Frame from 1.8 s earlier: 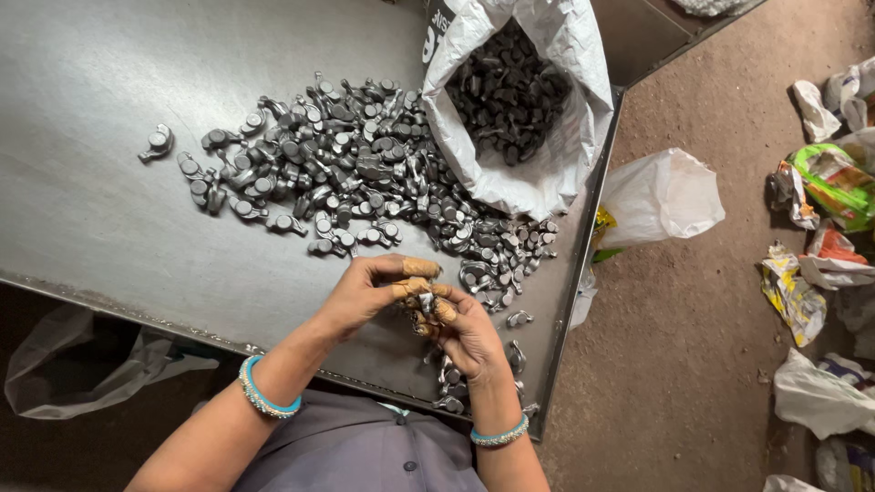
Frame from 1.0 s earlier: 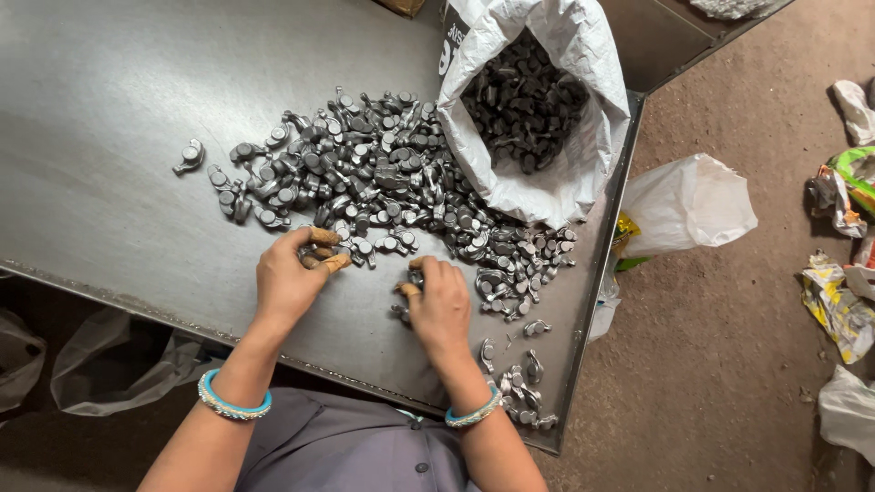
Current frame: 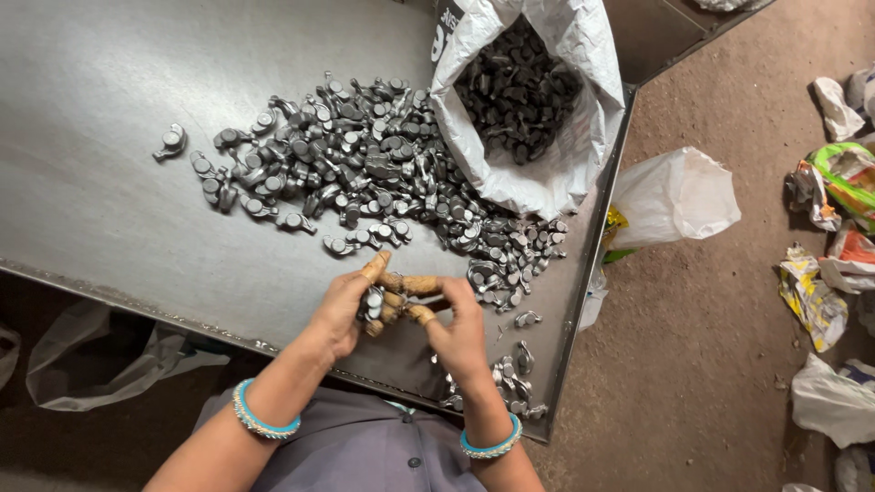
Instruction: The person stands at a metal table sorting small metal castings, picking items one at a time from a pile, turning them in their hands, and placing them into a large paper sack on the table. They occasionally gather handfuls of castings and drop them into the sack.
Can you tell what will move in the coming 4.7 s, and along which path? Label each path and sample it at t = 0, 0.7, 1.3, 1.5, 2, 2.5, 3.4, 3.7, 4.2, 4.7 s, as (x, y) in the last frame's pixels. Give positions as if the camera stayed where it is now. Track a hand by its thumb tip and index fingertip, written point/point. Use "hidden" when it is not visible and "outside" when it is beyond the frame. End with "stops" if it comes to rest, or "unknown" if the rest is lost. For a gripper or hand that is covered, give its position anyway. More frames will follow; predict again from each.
handful of metal castings: (373, 305) (323, 257) (360, 303) (346, 293) (364, 302) (373, 303) (358, 318) (354, 321) (357, 321) (379, 324)
small metal casting: (397, 310) (401, 314) (405, 283) hidden hidden hidden hidden hidden hidden hidden
small metal casting: hidden (394, 281) (395, 282) (395, 282) (422, 309) (447, 309) (412, 287) hidden hidden hidden
small metal casting: hidden hidden hidden hidden hidden hidden hidden (438, 300) (469, 305) (414, 310)
left hand: (378, 263)/(392, 281) (347, 255)/(333, 235) (365, 256)/(387, 280) (359, 254)/(375, 260) (391, 296)/(394, 259) (392, 308)/(403, 270) (387, 289)/(398, 285) (385, 297)/(394, 288) (387, 299)/(395, 294) (390, 277)/(421, 293)
right hand: (419, 309)/(422, 281) (407, 326)/(414, 306) (418, 290)/(422, 275) (390, 299)/(403, 274) (419, 324)/(446, 300) (453, 308)/(459, 295) (422, 303)/(418, 272) (438, 317)/(451, 288) (482, 304)/(476, 290) (441, 312)/(433, 284)

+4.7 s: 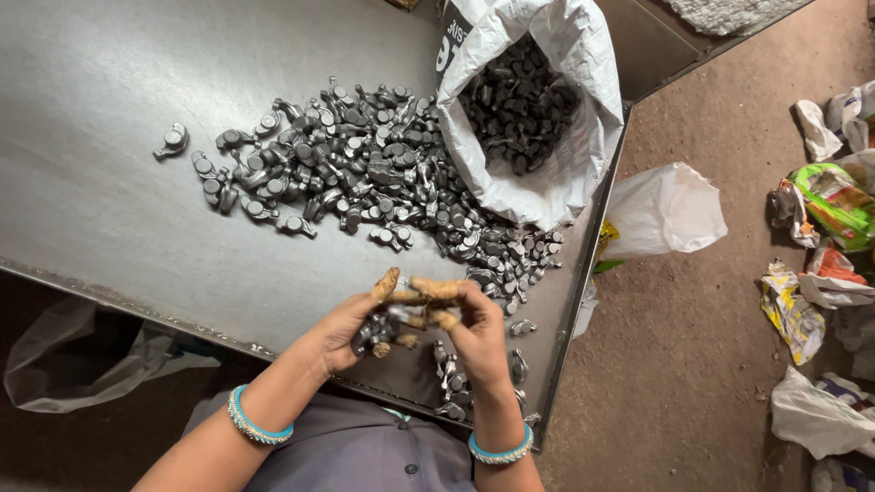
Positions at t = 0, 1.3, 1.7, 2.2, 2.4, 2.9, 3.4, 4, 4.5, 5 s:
handful of metal castings: (375, 329) (364, 316) (341, 298) (523, 121) hidden hidden hidden hidden hidden hidden
handful of metal castings: hidden hidden hidden hidden hidden hidden hidden hidden (337, 300) (378, 323)
small metal casting: hidden (415, 286) (435, 286) (534, 168) hidden hidden hidden hidden hidden hidden
small metal casting: hidden (416, 245) (416, 245) (416, 245) (416, 245) (421, 278) (436, 301) (405, 309) hidden hidden
small metal casting: hidden hidden hidden hidden hidden hidden hidden hidden (418, 287) (434, 311)
left hand: (387, 282)/(417, 299) (374, 268)/(401, 286) (350, 251)/(380, 268) (522, 88)/(504, 67) (463, 157)/(457, 125) (243, 233)/(222, 158) (349, 288)/(318, 237) (387, 278)/(397, 290) (348, 260)/(359, 277) (395, 286)/(405, 305)
right hand: (437, 319)/(430, 290) (421, 299)/(410, 275) (448, 285)/(451, 268) (541, 204)/(560, 186) (448, 237)/(447, 213) (425, 288)/(424, 263) (436, 313)/(446, 286) (429, 314)/(428, 293) (417, 296)/(430, 277) (447, 316)/(442, 297)

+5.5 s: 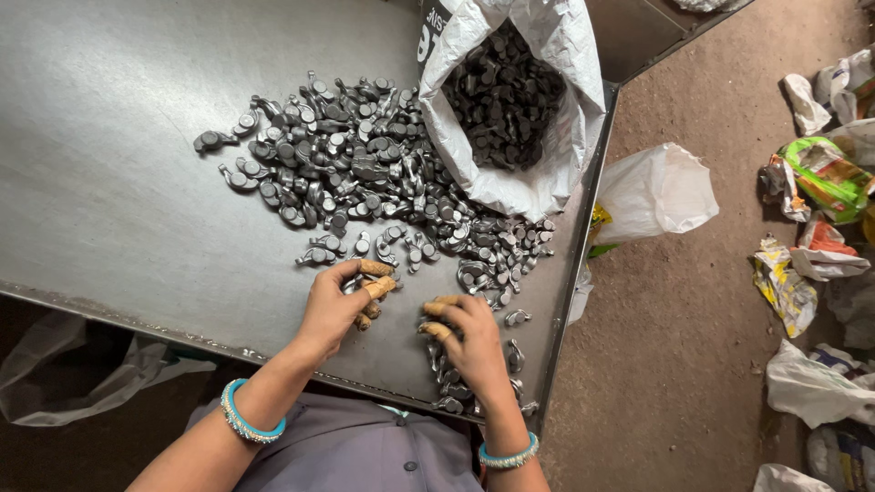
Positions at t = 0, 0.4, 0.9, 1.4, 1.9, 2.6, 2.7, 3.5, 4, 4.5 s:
handful of metal castings: (355, 287) (356, 284) (358, 279) (376, 287) (351, 295) (370, 292) (377, 318) (360, 313) (352, 307) (291, 267)
small metal casting: hidden hidden (411, 282) (444, 313) hidden hidden hidden hidden hidden hidden
small metal casting: hidden hidden hidden hidden (408, 280) (451, 313) (435, 309) hidden hidden hidden
small metal casting: hidden hidden hidden hidden hidden (408, 284) (408, 284) (439, 297) hidden hidden
small metal casting: hidden hidden (425, 247) (425, 247) (425, 247) (425, 247) (425, 247) (425, 247) (424, 248) (429, 287)
left hand: (385, 284)/(389, 275) (384, 282)/(391, 266) (385, 280)/(386, 252) (395, 286)/(396, 272) (367, 259)/(376, 269) (402, 291)/(408, 283) (393, 284)/(410, 294) (375, 274)/(390, 286) (373, 281)/(379, 273) (320, 272)/(316, 249)
right hand: (429, 333)/(431, 310) (417, 379)/(417, 357) (419, 293)/(417, 269) (451, 318)/(451, 302) (395, 295)/(412, 267) (460, 315)/(453, 300) (451, 317)/(446, 296) (456, 294)/(441, 284) (423, 271)/(433, 240) (411, 296)/(427, 274)

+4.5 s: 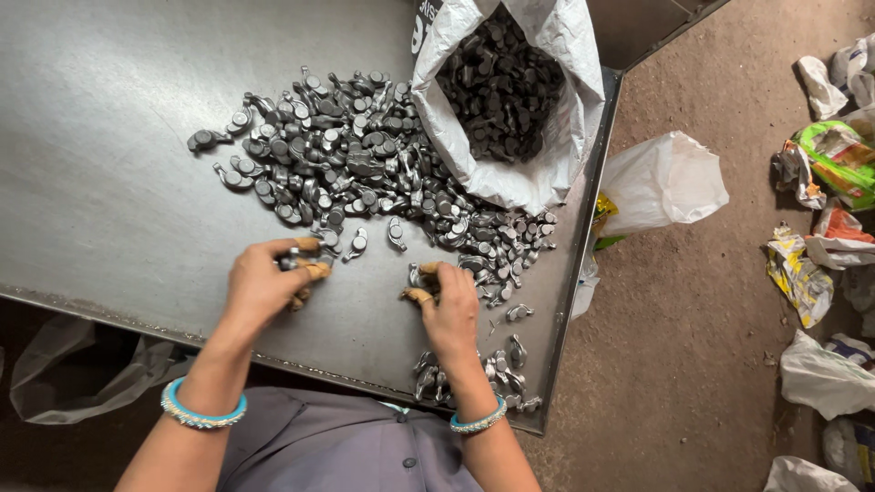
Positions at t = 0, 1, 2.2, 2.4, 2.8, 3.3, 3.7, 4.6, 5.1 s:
handful of metal castings: (291, 265) (360, 305) (376, 319) (387, 324) (353, 295) (357, 296) (377, 318) (369, 301) (380, 308)
small metal casting: (429, 283) (436, 312) hidden hidden hidden hidden hidden hidden hidden
small metal casting: (414, 276) (414, 276) (428, 313) (413, 304) hidden hidden hidden hidden hidden
small metal casting: (395, 234) (395, 234) (395, 234) (395, 234) (402, 233) (434, 278) (435, 288) hidden hidden
small metal casting: hidden hidden hidden hidden hidden (404, 249) (404, 249) (429, 278) (427, 290)
left hand: (321, 269)/(316, 246) (384, 283)/(391, 282) (398, 298)/(406, 297) (392, 285)/(410, 298) (364, 264)/(380, 260) (374, 272)/(385, 259) (386, 285)/(409, 287) (367, 269)/(388, 271) (379, 278)/(400, 282)
right hand: (413, 292)/(428, 270) (442, 319)/(439, 301) (443, 323)/(458, 292) (430, 312)/(433, 293) (402, 252)/(411, 226) (447, 291)/(450, 269) (460, 295)/(445, 283) (447, 277)/(443, 262) (441, 288)/(434, 282)

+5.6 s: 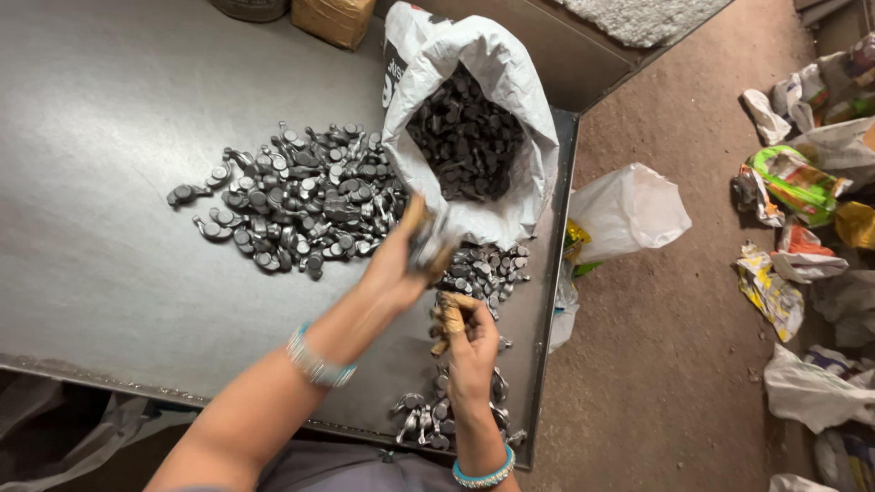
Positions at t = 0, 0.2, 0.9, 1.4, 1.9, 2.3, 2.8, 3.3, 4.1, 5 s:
handful of metal castings: hidden hidden hidden hidden hidden hidden (348, 316) (383, 293) (378, 348) (353, 328)
small metal casting: hidden (421, 319) (385, 319) (417, 334) (442, 324) (463, 316) hidden hidden hidden hidden
small metal casting: hidden hidden hidden hidden hidden hidden (410, 338) (452, 334) hidden hidden
small metal casting: hidden hidden hidden hidden hidden hidden hidden hidden (414, 295) (437, 346)
left hand: (415, 193)/(435, 210) (464, 104)/(478, 95) (273, 254)/(241, 193) (351, 321)/(331, 277) (428, 261)/(418, 250) (365, 281)/(375, 287) (376, 323)/(372, 301) (416, 301)/(411, 289) (399, 310)/(409, 319) (378, 331)/(387, 311)
right hand: (448, 309)/(447, 299) (414, 313)/(422, 290) (394, 328)/(398, 306) (431, 343)/(424, 323) (389, 230)/(393, 211) (450, 319)/(456, 297) (402, 349)/(414, 327) (469, 335)/(457, 319) (432, 319)/(426, 290) (447, 358)/(456, 333)

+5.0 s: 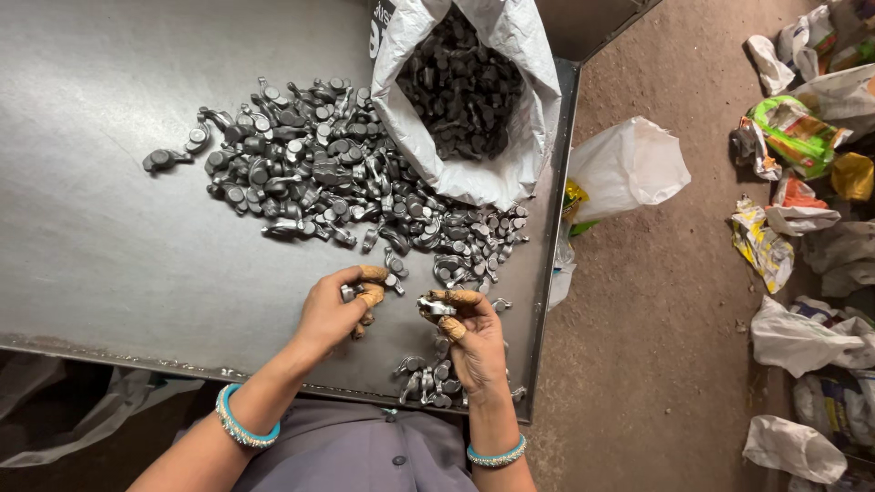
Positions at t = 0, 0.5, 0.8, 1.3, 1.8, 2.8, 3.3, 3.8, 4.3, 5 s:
handful of metal castings: (351, 294) (354, 323) (329, 308) (386, 335) (351, 310) (380, 332) (443, 134) hidden hidden hidden
small metal casting: hidden (389, 281) (383, 286) (419, 303) hidden hidden hidden hidden hidden hidden
small metal casting: hidden hidden hidden (396, 264) (399, 266) (430, 317) (408, 359) (398, 364) hidden hidden
small metal casting: hidden hidden hidden hidden hidden hidden hidden (423, 297) (417, 310) (344, 254)
left hand: (377, 297)/(385, 276) (362, 279)/(389, 300) (343, 280)/(357, 276) (400, 309)/(397, 314) (357, 270)/(373, 286) (388, 295)/(404, 307) (432, 75)/(453, 102) (420, 240)/(423, 215) (397, 311)/(404, 290) (328, 242)/(335, 230)
right hand: (447, 321)/(455, 296) (420, 297)/(417, 272) (396, 290)/(384, 278) (435, 306)/(431, 289) (393, 282)/(406, 258) (439, 320)/(439, 302) (422, 366)/(408, 353) (420, 299)/(435, 286) (436, 312)/(429, 303) (400, 295)/(409, 270)

